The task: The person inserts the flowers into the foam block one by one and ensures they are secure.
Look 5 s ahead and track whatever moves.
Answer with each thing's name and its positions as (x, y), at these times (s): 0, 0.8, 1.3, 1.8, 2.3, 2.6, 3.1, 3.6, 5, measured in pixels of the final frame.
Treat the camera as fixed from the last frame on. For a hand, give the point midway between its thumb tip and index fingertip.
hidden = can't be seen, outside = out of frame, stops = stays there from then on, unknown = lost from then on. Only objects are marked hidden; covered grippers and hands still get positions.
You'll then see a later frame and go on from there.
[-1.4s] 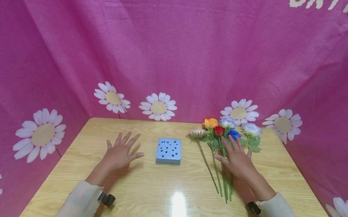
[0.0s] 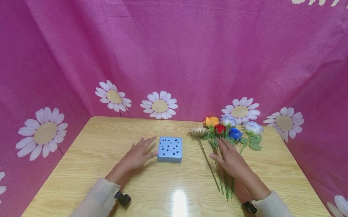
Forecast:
right hand: (214, 144) (210, 145) (208, 148) (207, 151) (207, 154) (206, 156) (206, 158) (207, 156) (199, 156)

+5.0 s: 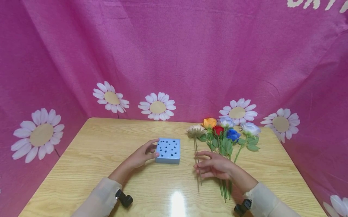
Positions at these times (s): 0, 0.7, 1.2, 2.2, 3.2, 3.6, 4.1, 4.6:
cream sunflower with bare stem: (195, 132) (194, 130) (194, 127) (190, 117) (184, 104) (181, 98) (178, 94) (176, 89)
right hand: (197, 157) (197, 156) (197, 156) (193, 150) (183, 139) (179, 133) (176, 129) (172, 123)

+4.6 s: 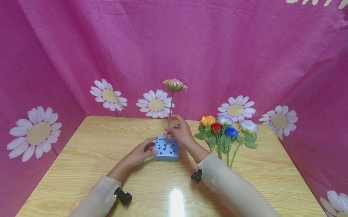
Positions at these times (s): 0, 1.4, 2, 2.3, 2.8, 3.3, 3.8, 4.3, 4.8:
cream sunflower with bare stem: (175, 87) (167, 86) (168, 90) (168, 90) (159, 99) (159, 99) (157, 99) stops
right hand: (171, 121) (165, 119) (165, 121) (165, 121) (163, 129) (163, 130) (162, 130) (165, 129) (171, 129)

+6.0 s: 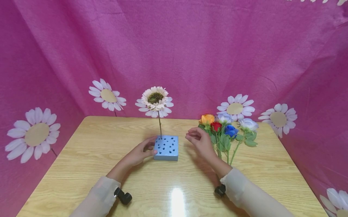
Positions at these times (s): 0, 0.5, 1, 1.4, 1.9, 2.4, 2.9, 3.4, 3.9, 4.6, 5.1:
right hand: (188, 133) (194, 136) (199, 139) (204, 141) (209, 146) (211, 149) (212, 152) (212, 155) (211, 155) (210, 151) (206, 153)

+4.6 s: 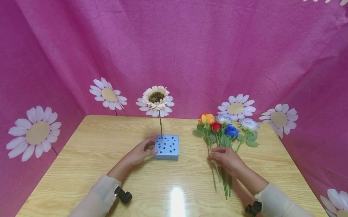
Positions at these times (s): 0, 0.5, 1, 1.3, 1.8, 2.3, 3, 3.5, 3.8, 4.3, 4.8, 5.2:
orange rose with leafy stem: (207, 119) (207, 120) (205, 120) (204, 119) (203, 114) (201, 111) (200, 103) (197, 97) (196, 94) (196, 85) (194, 74) (191, 68)
right hand: (210, 151) (206, 153) (203, 155) (201, 155) (199, 155) (197, 155) (195, 152) (192, 149) (190, 146) (188, 140) (182, 133) (178, 128)

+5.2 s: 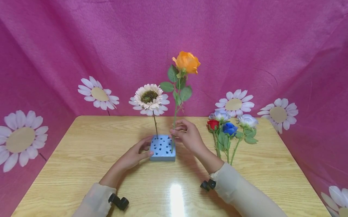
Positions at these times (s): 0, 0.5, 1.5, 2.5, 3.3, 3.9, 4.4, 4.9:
orange rose with leafy stem: (186, 63) (183, 59) (176, 60) (170, 69) (170, 73) stops
right hand: (174, 128) (170, 124) (164, 120) (163, 124) (162, 127) (163, 126) (167, 126) (175, 129)

